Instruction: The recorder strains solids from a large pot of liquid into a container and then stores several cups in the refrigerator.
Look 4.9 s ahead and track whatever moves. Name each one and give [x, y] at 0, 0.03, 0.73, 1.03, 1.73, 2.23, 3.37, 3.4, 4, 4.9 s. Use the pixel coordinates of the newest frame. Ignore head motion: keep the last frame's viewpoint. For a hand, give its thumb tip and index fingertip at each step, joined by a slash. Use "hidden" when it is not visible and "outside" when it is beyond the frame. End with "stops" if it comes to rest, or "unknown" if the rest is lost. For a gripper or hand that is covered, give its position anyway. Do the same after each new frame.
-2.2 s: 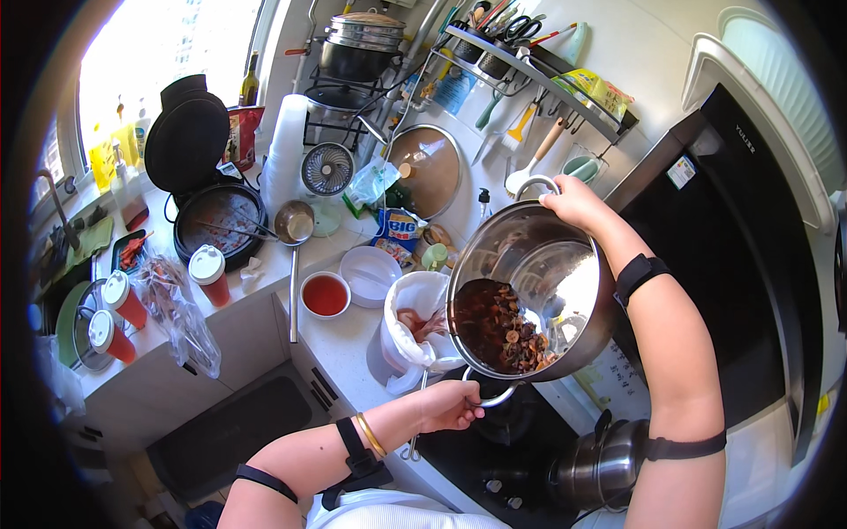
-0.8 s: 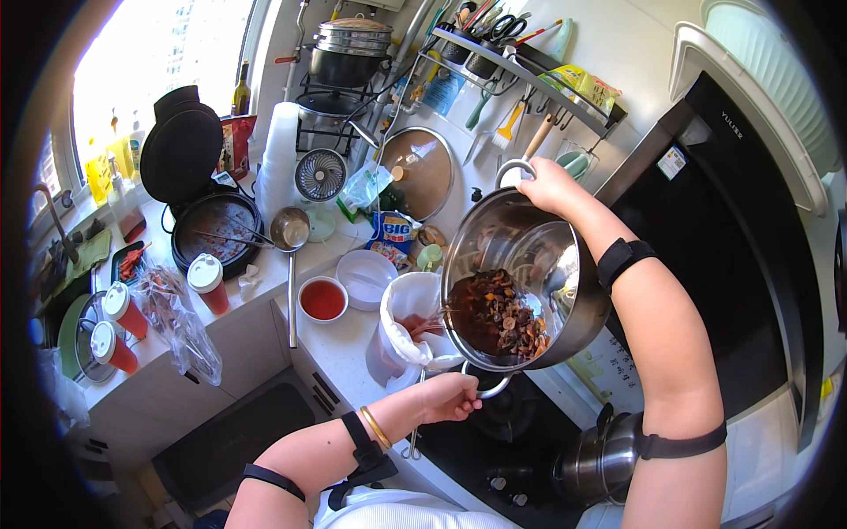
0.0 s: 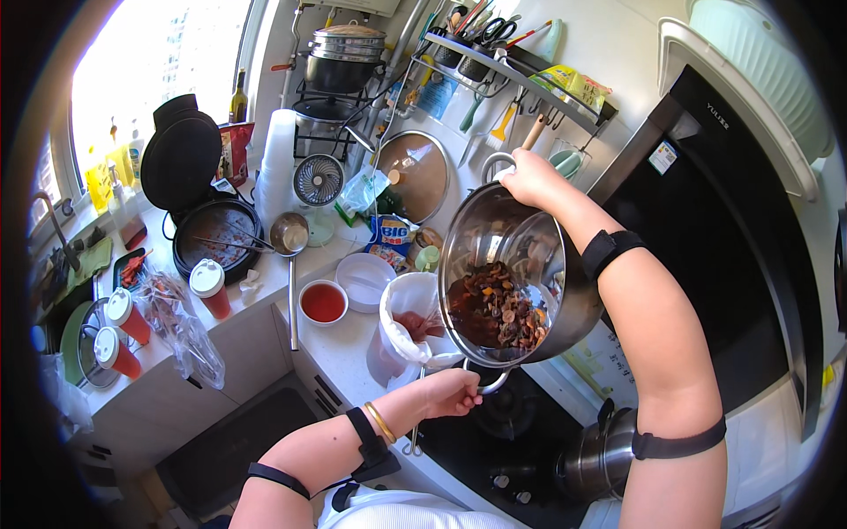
stainless steel two-handled pot: [513, 275] [513, 275] [509, 274] [507, 274] [501, 271] [495, 274] [488, 272] stops
right hand: [504, 177]/[512, 168] [504, 177]/[512, 168] [498, 173]/[502, 164] [494, 172]/[497, 161] [484, 168]/[487, 156] [469, 172]/[473, 155] [453, 168]/[457, 150] [453, 169]/[456, 150] [451, 167]/[454, 148] [437, 169]/[447, 150]

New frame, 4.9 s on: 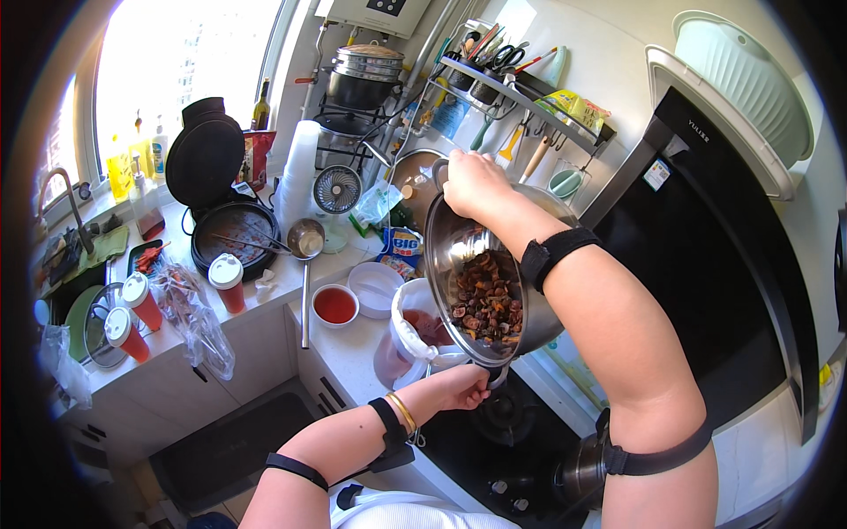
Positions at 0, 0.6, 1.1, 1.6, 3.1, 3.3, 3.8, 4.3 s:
stainless steel two-handled pot: [488, 278] [487, 277] [491, 276] [485, 277] [505, 266] [512, 266] [510, 272] [504, 276]
left hand: [484, 387]/[483, 385] [485, 385]/[484, 383] [484, 385]/[485, 382] [483, 385]/[486, 381] [502, 369]/[496, 371] [509, 369]/[503, 371] [515, 372]/[509, 376] [516, 379]/[512, 382]
right hand: [449, 182]/[459, 166] [448, 182]/[458, 164] [451, 183]/[460, 164] [445, 184]/[450, 166] [494, 174]/[497, 151] [498, 177]/[506, 146] [494, 179]/[498, 146] [490, 180]/[483, 154]

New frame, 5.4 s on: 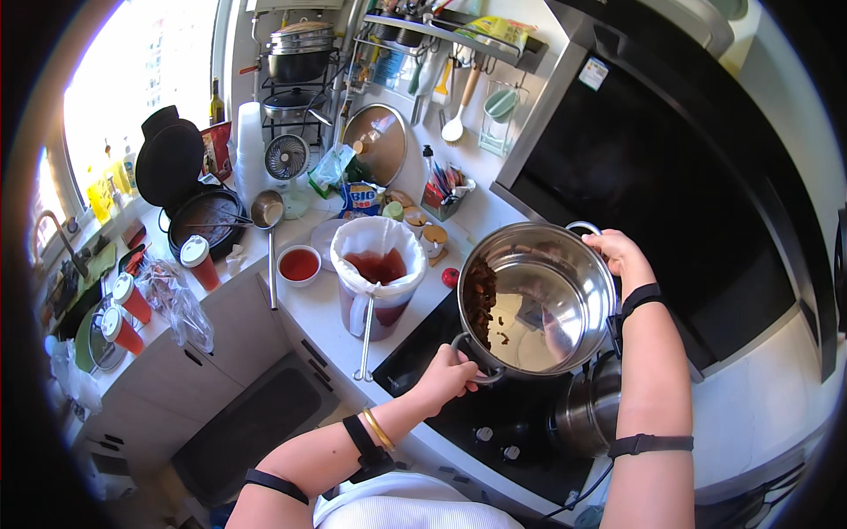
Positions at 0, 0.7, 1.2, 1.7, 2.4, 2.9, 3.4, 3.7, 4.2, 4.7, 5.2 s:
stainless steel two-handled pot: [536, 299] [512, 334] [517, 328] stops
white cloth strainer with metal handle: [377, 258] [377, 258] [377, 258] [377, 258] [377, 233] [385, 211] [393, 183] [401, 170] [401, 166] stops
left hand: [477, 367]/[468, 364] [448, 376]/[441, 372] [461, 366]/[450, 363] [402, 392]/[406, 400] [359, 333]/[346, 344] [344, 315]/[330, 330] [340, 292]/[324, 310] [343, 277]/[324, 297] [342, 274]/[323, 294] [340, 270]/[324, 288] [337, 268]/[319, 287]
right hand: [582, 233]/[582, 239] [543, 293]/[548, 300] [545, 300]/[543, 308] [544, 289]/[557, 288] [439, 278]/[443, 270] [417, 282]/[423, 266] [395, 273]/[406, 244] [382, 259]/[403, 220] [381, 239]/[393, 213] [386, 230]/[391, 220] [387, 230]/[393, 223]

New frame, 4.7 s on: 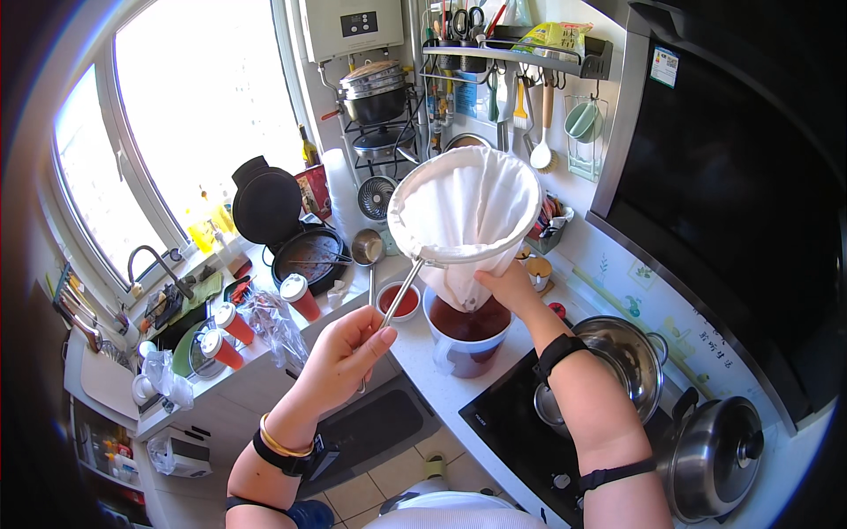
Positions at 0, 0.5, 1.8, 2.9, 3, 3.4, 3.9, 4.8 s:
white cloth strainer with metal handle: [464, 212] [463, 211] [457, 207] [453, 212] [449, 213] [438, 222] [434, 231] [448, 241]
left hand: [395, 331]/[382, 346] [392, 330]/[378, 344] [384, 332]/[368, 346] [374, 341]/[359, 356] [369, 343]/[353, 359] [356, 355]/[339, 370] [351, 362]/[335, 378] [352, 358]/[348, 370]

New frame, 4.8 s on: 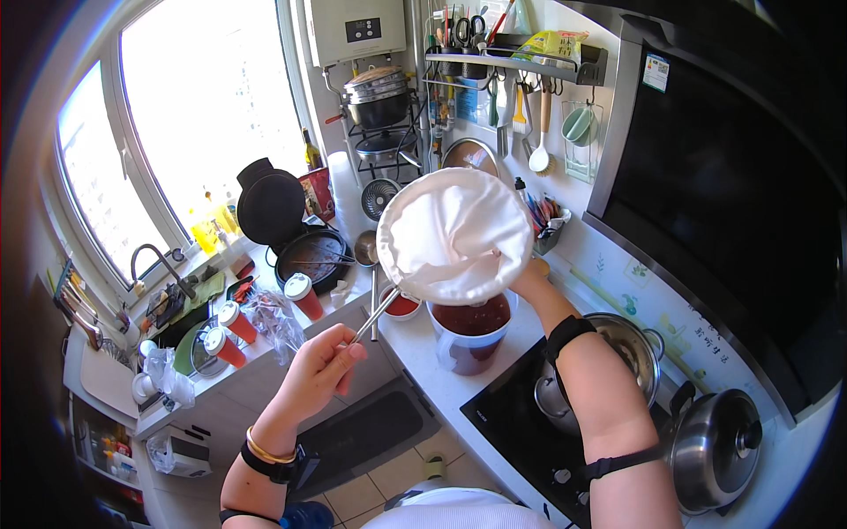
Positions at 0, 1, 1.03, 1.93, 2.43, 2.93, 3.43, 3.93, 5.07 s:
white cloth strainer with metal handle: [454, 237] [456, 248] [455, 248] [468, 253] [580, 263] [642, 371] [631, 352] [609, 361] [633, 344]
left hand: [362, 347]/[358, 359] [366, 365]/[366, 376] [365, 365]/[366, 376] [371, 366]/[370, 378] [459, 370]/[460, 381] [557, 419]/[549, 437] [560, 418]/[557, 437] [540, 418]/[538, 438] [558, 410]/[552, 434]
right hand: [485, 258]/[491, 247] [487, 278]/[480, 284] [488, 273]/[481, 278] [489, 272]/[483, 287] [603, 283]/[602, 265] [673, 356]/[660, 351] [602, 391]/[612, 362] [604, 384]/[622, 346] [591, 377]/[596, 379]

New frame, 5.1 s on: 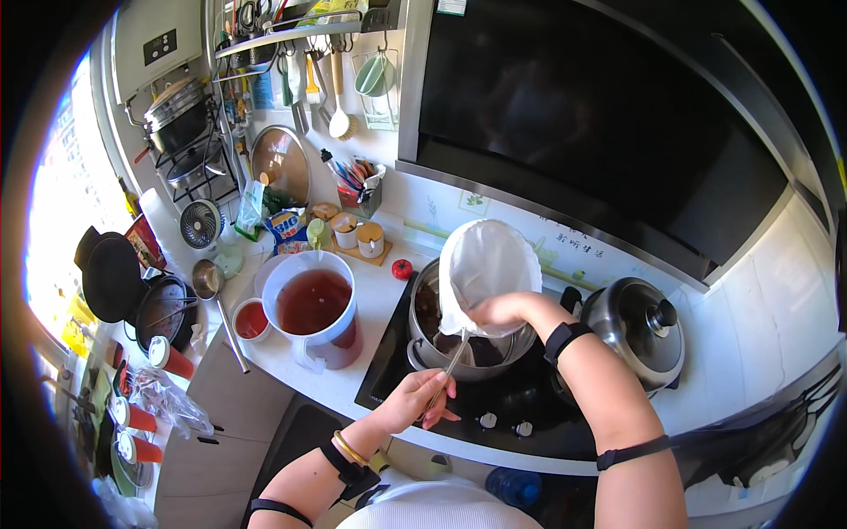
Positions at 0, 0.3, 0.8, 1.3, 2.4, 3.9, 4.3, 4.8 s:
white cloth strainer with metal handle: [490, 276] [500, 276] [496, 268] [510, 256] [482, 290] [480, 272] [484, 273] [489, 281]
left hand: [441, 371]/[448, 396] [447, 371]/[454, 396] [447, 364]/[453, 389] [464, 349]/[472, 374] [452, 375]/[460, 397] [424, 354]/[434, 382] [419, 373]/[430, 401] [432, 379]/[441, 408]
right hand: [463, 322]/[470, 320] [487, 330]/[476, 326] [478, 296]/[478, 296] [481, 275]/[479, 275] [456, 311]/[459, 314] [466, 308]/[466, 285] [460, 332]/[451, 319] [461, 333]/[453, 330]

